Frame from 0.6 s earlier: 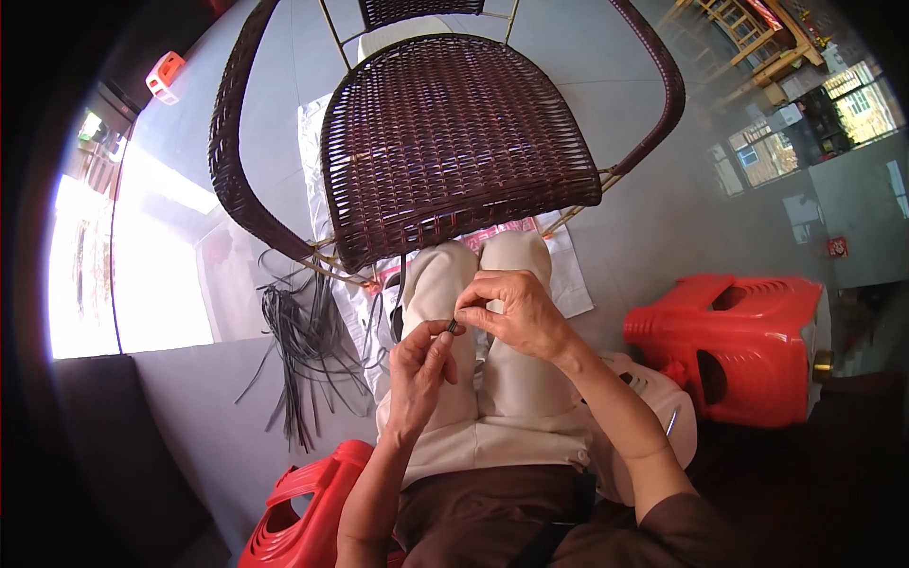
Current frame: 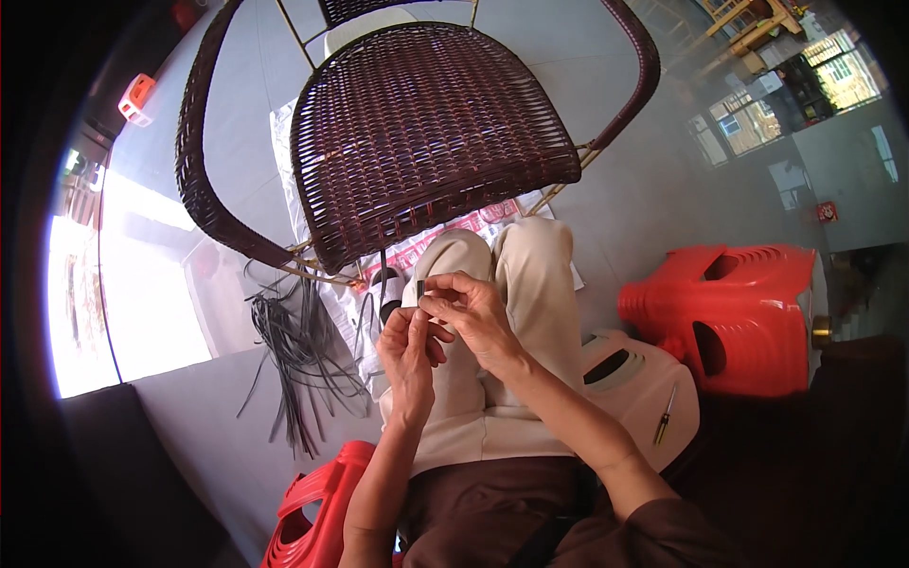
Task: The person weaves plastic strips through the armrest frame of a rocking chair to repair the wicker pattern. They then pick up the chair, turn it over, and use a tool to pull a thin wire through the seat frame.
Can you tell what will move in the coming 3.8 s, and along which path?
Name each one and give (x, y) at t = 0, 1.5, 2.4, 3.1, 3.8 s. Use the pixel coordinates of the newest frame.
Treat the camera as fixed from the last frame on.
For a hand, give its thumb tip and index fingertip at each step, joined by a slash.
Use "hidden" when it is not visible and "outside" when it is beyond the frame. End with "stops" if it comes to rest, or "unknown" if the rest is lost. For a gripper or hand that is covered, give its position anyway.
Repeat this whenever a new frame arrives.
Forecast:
left hand: (419, 310)/(434, 320) (262, 268)/(273, 263) (239, 246)/(248, 239) (224, 242)/(240, 241) (208, 237)/(224, 238)
right hand: (427, 300)/(425, 287) (576, 164)/(581, 163) (587, 140)/(598, 143) (600, 129)/(612, 139) (616, 125)/(631, 137)

